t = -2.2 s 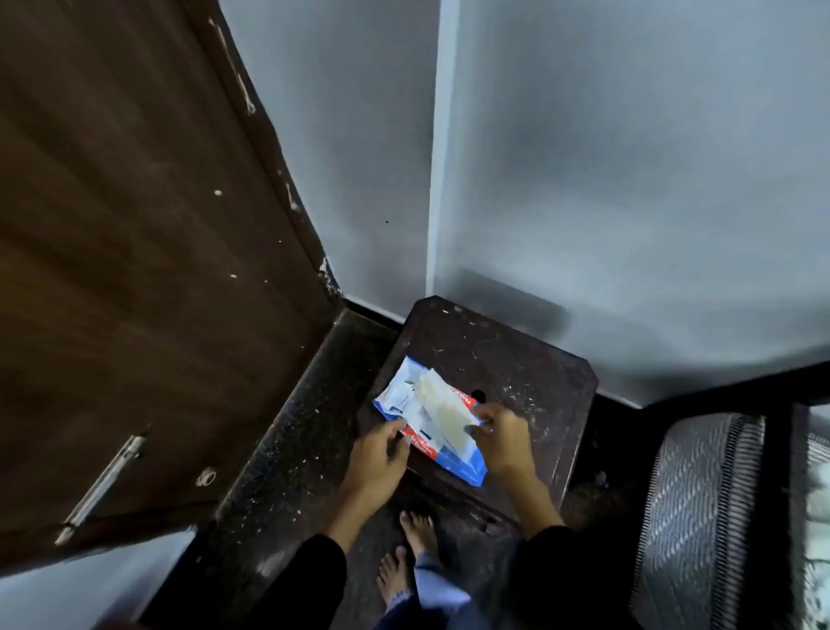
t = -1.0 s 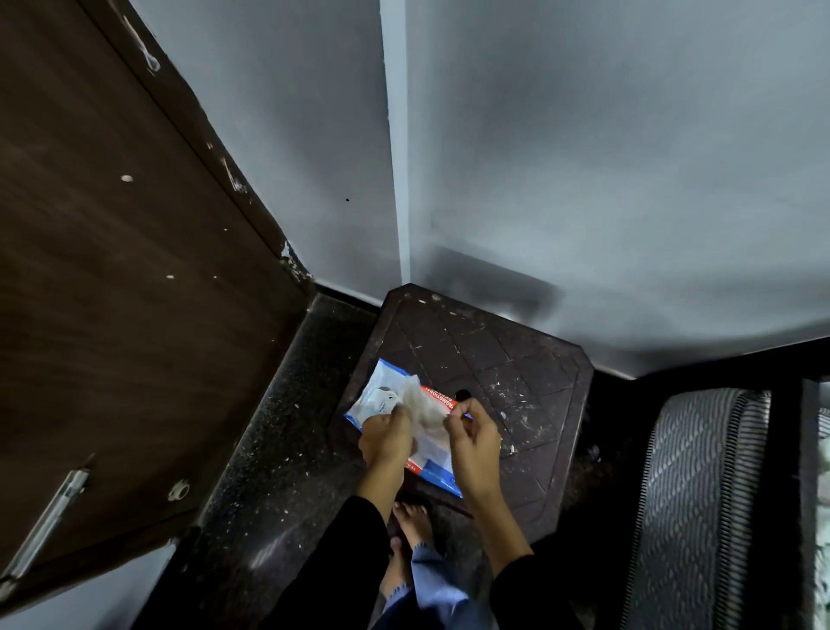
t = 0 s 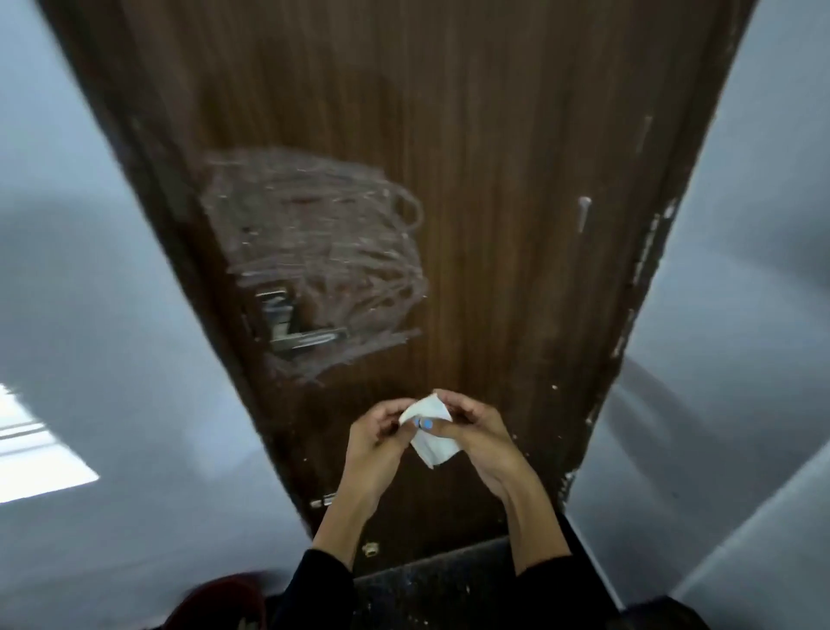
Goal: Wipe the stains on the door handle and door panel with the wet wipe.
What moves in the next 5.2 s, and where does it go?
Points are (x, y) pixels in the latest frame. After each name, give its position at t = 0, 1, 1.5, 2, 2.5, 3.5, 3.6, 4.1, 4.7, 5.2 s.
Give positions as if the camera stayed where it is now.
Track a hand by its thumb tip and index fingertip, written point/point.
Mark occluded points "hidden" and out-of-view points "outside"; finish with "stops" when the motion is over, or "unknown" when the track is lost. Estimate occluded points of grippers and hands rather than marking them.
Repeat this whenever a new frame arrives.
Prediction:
white wet wipe: (431, 430) (277, 341) (313, 338) (320, 335) (277, 336) (276, 343) (289, 348) (311, 330) (334, 333) (334, 330)
left hand: (418, 424)/(420, 407) (242, 348)/(256, 347) (239, 330)/(267, 330) (227, 330)/(267, 330) (228, 334)/(267, 332) (231, 335)/(267, 336) (234, 335)/(267, 336) (243, 338)/(269, 334) (240, 337)/(274, 334) (232, 332)/(273, 334)
right hand: (421, 424)/(426, 399) (277, 363)/(279, 343) (322, 342)/(326, 325) (326, 350)/(326, 332) (274, 347)/(269, 342) (279, 360)/(275, 343) (300, 346)/(299, 328) (311, 331)/(315, 312) (334, 353)/(332, 335) (341, 345)/(343, 322)

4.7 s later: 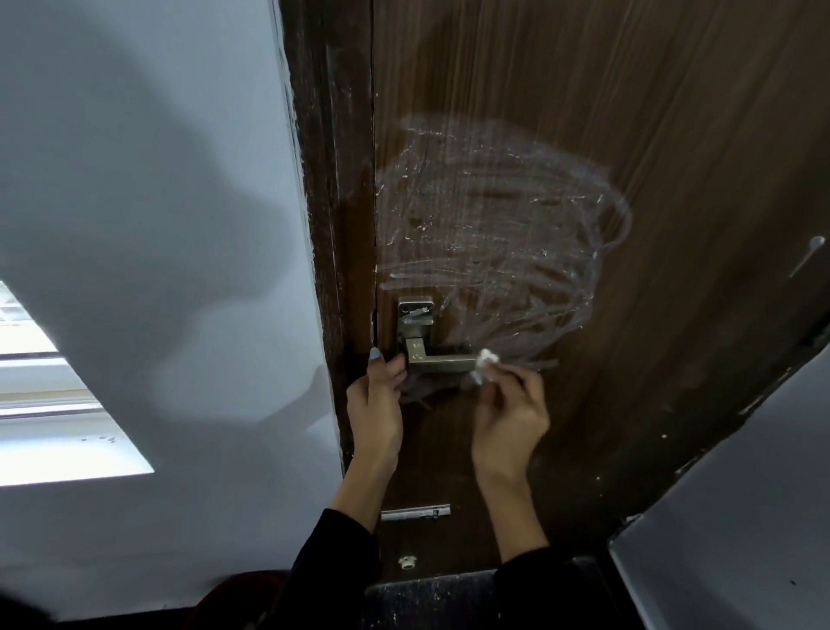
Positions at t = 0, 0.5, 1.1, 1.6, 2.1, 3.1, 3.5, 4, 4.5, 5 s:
white wet wipe: (484, 362) (487, 360) (450, 358) (419, 357) (413, 348) (391, 327) (416, 328) (416, 295) (390, 313) (427, 313)
left hand: (372, 352)/(404, 351) (372, 348)/(402, 350) (347, 348)/(401, 364) (338, 349)/(392, 352) (354, 350)/(396, 345) (332, 342)/(371, 338) (324, 335)/(363, 332) (316, 313)/(354, 308) (320, 241)/(314, 193) (334, 212)/(296, 155)
right hand: (481, 387)/(483, 366) (495, 381)/(500, 352) (395, 381)/(374, 350) (425, 362)/(418, 345) (421, 353)/(414, 339) (393, 353)/(389, 330) (423, 342)/(417, 320) (427, 319)/(423, 292) (398, 336)/(390, 315) (438, 334)/(432, 310)

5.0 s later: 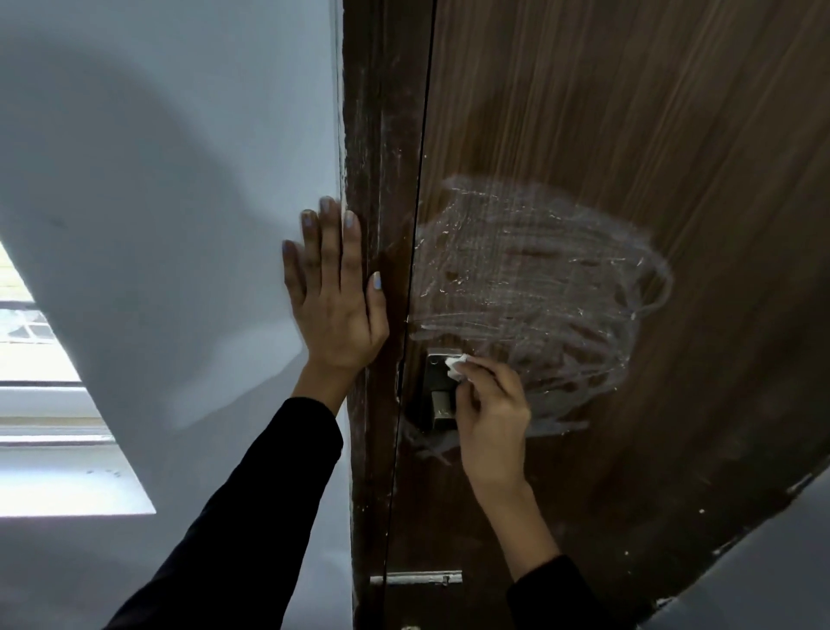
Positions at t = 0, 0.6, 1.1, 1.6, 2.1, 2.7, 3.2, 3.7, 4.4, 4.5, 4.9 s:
white wet wipe: (455, 366) (432, 378) (439, 369) (426, 369) (425, 384) (422, 429) (411, 421) (432, 451) (436, 423) (467, 402) (423, 439)
left hand: (370, 263)/(339, 208) (368, 266)/(339, 211) (367, 269)/(341, 215) (366, 276)/(344, 224) (367, 309)/(348, 258) (369, 315)/(350, 264) (370, 316)/(348, 266) (370, 321)/(350, 271) stops
right hand: (466, 389)/(461, 364) (443, 409)/(433, 383) (440, 390)/(436, 373) (422, 399)/(421, 383) (398, 417)/(414, 388) (430, 440)/(438, 421) (411, 428)/(420, 421) (427, 460)/(443, 449) (448, 426)/(458, 410) (455, 417)/(468, 397) (422, 446)/(434, 432)

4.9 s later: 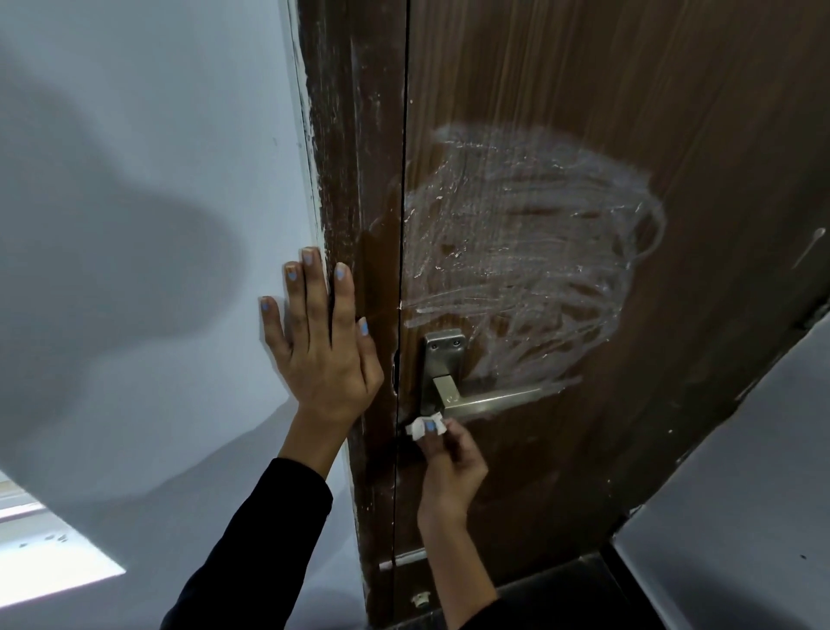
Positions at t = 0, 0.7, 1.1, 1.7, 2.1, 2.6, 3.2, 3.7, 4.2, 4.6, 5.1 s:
white wet wipe: (425, 426) (464, 412) (454, 396) (420, 197) (475, 107) (499, 167) (390, 301) (410, 345) (476, 284) (479, 296) (581, 268)
left hand: (357, 312)/(332, 261) (349, 238)/(302, 176) (342, 232)/(294, 164) (323, 93)/outside (334, 98)/outside (334, 115)/outside (336, 114)/outside (338, 133)/(269, 26) (340, 139)/(273, 43) (339, 141)/(272, 40) (337, 145)/(270, 47)
right hand: (425, 434)/(436, 417) (465, 425)/(470, 405) (457, 417)/(454, 385) (421, 247)/(417, 202) (477, 157)/(478, 102) (504, 211)/(506, 166) (415, 323)/(389, 299) (431, 362)/(412, 354) (494, 317)/(482, 289) (499, 331)/(490, 299) (588, 287)/(589, 269)

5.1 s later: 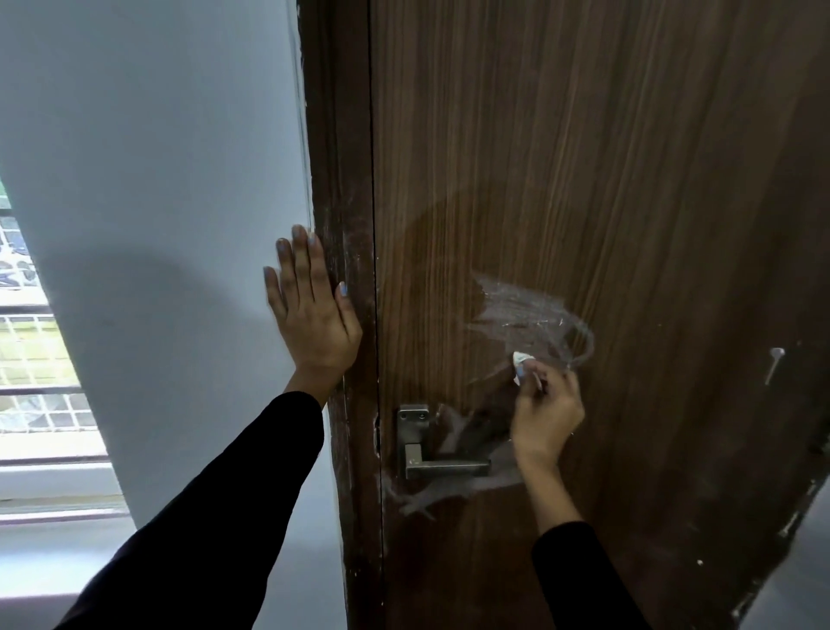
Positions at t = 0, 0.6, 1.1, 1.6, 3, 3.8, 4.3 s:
white wet wipe: (523, 365) (437, 394) (448, 369) (469, 352) (492, 336) (458, 319) (535, 282)
left hand: (337, 279)/(305, 234) (338, 298)/(307, 256) (337, 299)/(306, 257) (338, 302)/(308, 259) stops
right hand: (529, 380)/(528, 366) (457, 420)/(439, 399) (456, 400)/(451, 368) (472, 383)/(463, 353) (497, 356)/(498, 335) (468, 341)/(460, 321) (534, 307)/(542, 279)

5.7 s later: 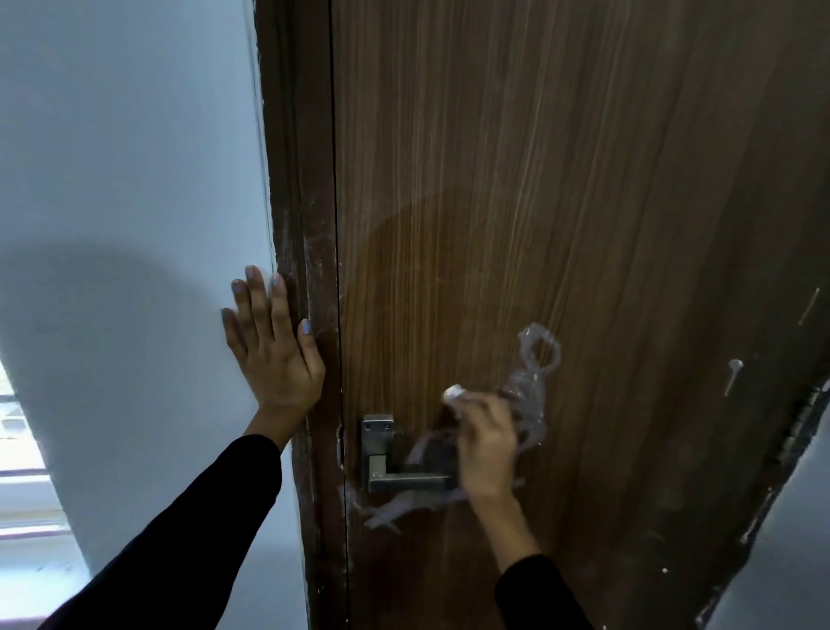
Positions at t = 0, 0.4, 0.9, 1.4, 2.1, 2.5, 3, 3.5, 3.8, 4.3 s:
white wet wipe: (454, 395) (431, 422) (474, 371) (476, 362) (543, 371) (562, 398) (548, 408) (428, 453) (421, 458) (410, 466)
left hand: (301, 314)/(269, 272) (302, 314)/(270, 272) (302, 315)/(270, 273) (303, 316)/(271, 275) (301, 326)/(272, 286) (302, 330)/(273, 291) stops
right hand: (465, 424)/(454, 397) (447, 449)/(430, 425) (489, 400)/(478, 370) (489, 390)/(483, 361) (540, 403)/(542, 372) (561, 420)/(564, 401) (546, 424)/(552, 405) (409, 508)/(425, 454) (381, 556)/(403, 494) (371, 540)/(400, 500)

